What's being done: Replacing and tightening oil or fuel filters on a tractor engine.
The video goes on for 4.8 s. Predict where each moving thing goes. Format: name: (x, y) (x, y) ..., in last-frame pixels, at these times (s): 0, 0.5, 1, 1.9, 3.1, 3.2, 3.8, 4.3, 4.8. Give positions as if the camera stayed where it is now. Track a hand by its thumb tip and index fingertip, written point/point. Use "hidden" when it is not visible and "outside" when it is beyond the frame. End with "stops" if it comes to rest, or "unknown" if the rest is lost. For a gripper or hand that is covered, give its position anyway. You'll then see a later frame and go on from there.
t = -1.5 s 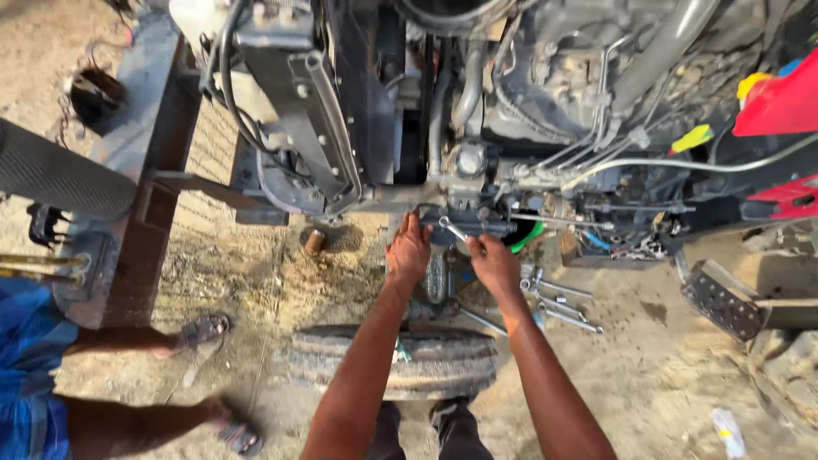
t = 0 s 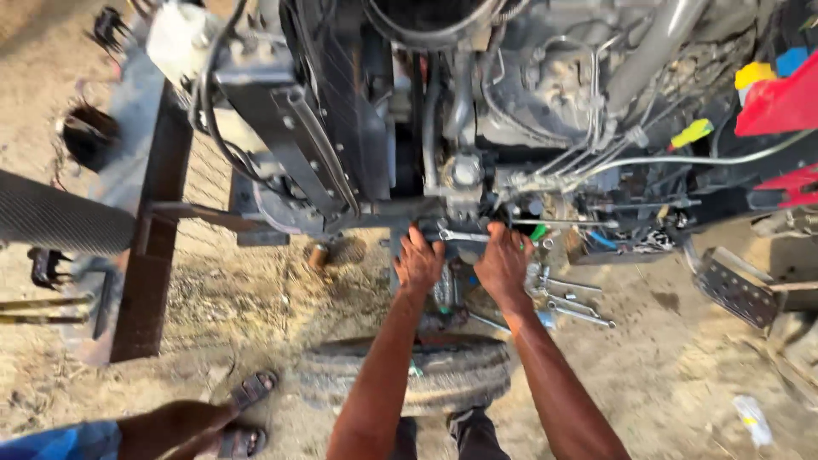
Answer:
silver combination wrench: (467, 236) (484, 214) (493, 237) (501, 226) (648, 352) (684, 373) outside outside outside
teal and white rag: (415, 365) (415, 365) (408, 337) (463, 254) (554, 319) (657, 344) outside outside outside
left hand: (437, 237)/(409, 219) (424, 254)/(396, 231) (394, 339)/(393, 332) (454, 262)/(455, 242) (490, 288)/(489, 276) (580, 315)/(574, 302) outside outside outside/(789, 248)
right hand: (484, 249)/(487, 223) (493, 224)/(496, 230) (505, 233)/(513, 236) (513, 230)/(523, 231) (626, 311)/(609, 320) (637, 331)/(624, 322) outside outside outside

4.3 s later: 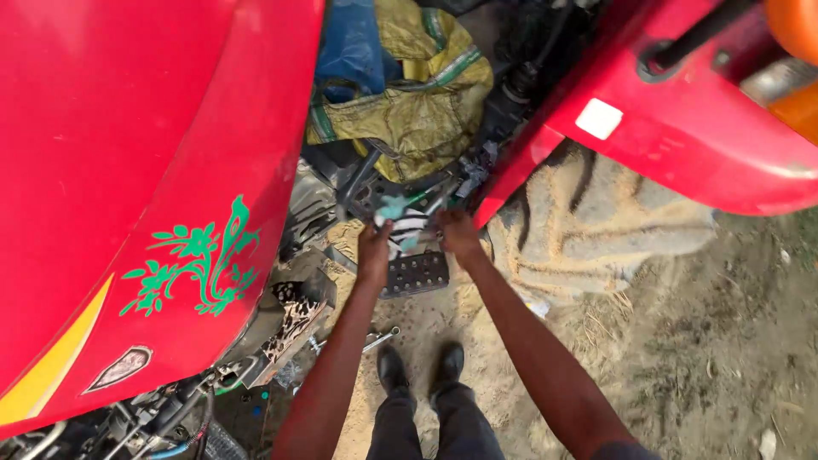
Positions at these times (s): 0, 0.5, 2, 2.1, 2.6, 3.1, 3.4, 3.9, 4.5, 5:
silver combination wrench: (437, 207) (411, 151) hidden hidden hidden hidden hidden hidden hidden hidden
teal and white rag: (404, 224) (321, 273) outside outside outside outside outside outside hidden hidden
left hand: (389, 220)/(390, 219) (323, 262)/(329, 260) outside outside outside outside outside outside outside outside
right hand: (441, 212)/(438, 216) (361, 226)/(354, 231) outside outside outside outside outside outside outside outside

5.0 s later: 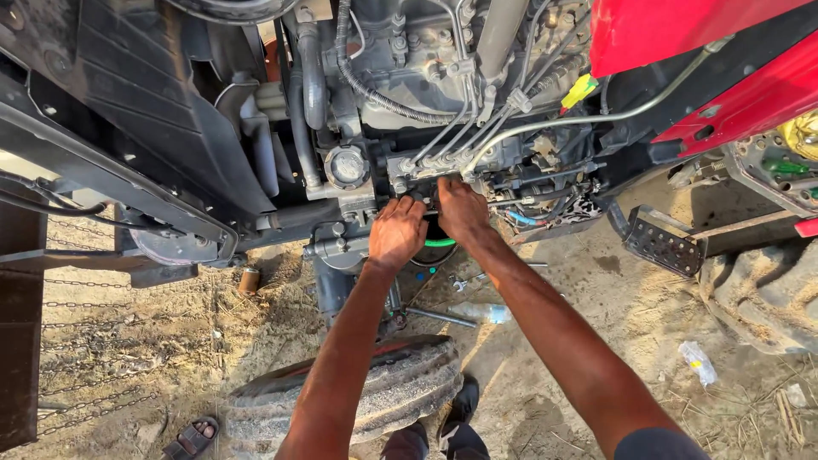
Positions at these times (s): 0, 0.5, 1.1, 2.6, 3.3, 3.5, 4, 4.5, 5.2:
right hand: (443, 210)/(445, 190) (431, 196)/(453, 201) (431, 195)/(440, 191) (439, 191)/(432, 191) stops

